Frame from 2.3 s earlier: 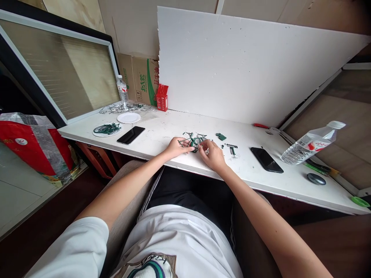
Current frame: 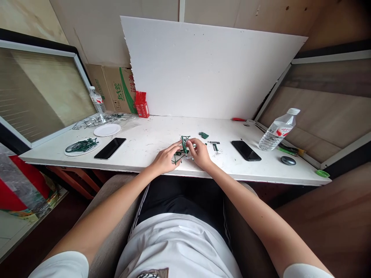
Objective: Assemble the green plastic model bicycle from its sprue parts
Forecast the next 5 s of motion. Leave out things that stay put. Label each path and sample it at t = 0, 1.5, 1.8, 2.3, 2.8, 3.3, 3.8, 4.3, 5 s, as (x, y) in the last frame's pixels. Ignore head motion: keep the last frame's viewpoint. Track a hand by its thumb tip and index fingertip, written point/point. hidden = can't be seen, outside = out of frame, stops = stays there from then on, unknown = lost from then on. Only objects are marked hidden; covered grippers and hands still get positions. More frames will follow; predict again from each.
left hand: (179, 160)/(185, 149) (179, 161)/(181, 147) (179, 161)/(182, 144) (179, 161)/(183, 146) (179, 161)/(183, 147) (183, 166)/(184, 145) (179, 146)/(180, 141) (181, 142)/(180, 134) (179, 144)/(180, 129)

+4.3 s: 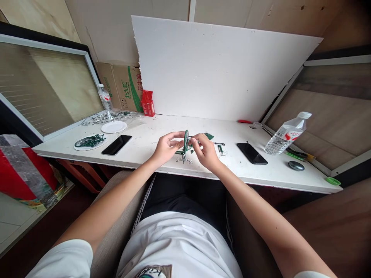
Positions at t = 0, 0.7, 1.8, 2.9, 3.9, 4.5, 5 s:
left hand: (187, 142)/(186, 134) (186, 144)/(187, 129) (187, 150)/(187, 132) (187, 153)/(187, 132) stops

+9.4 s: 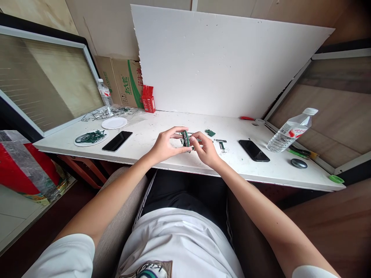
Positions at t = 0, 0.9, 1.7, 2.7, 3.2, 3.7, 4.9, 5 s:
left hand: (191, 151)/(189, 129) (193, 153)/(191, 132) (195, 154)/(193, 133) (193, 153)/(192, 133) (193, 153)/(191, 132) (190, 152)/(189, 131) (186, 143)/(190, 133) (187, 143)/(190, 133)

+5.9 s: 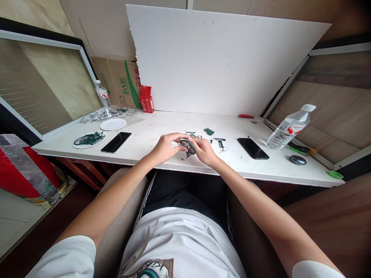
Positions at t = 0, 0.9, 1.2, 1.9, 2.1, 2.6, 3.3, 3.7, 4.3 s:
right hand: (189, 138)/(191, 151) (187, 145)/(186, 143) (187, 146)/(185, 147) (188, 146)/(185, 147) (187, 145)/(185, 149) (188, 146)/(187, 147) (188, 146)/(187, 147) (186, 147)/(186, 151) (188, 148)/(186, 148)

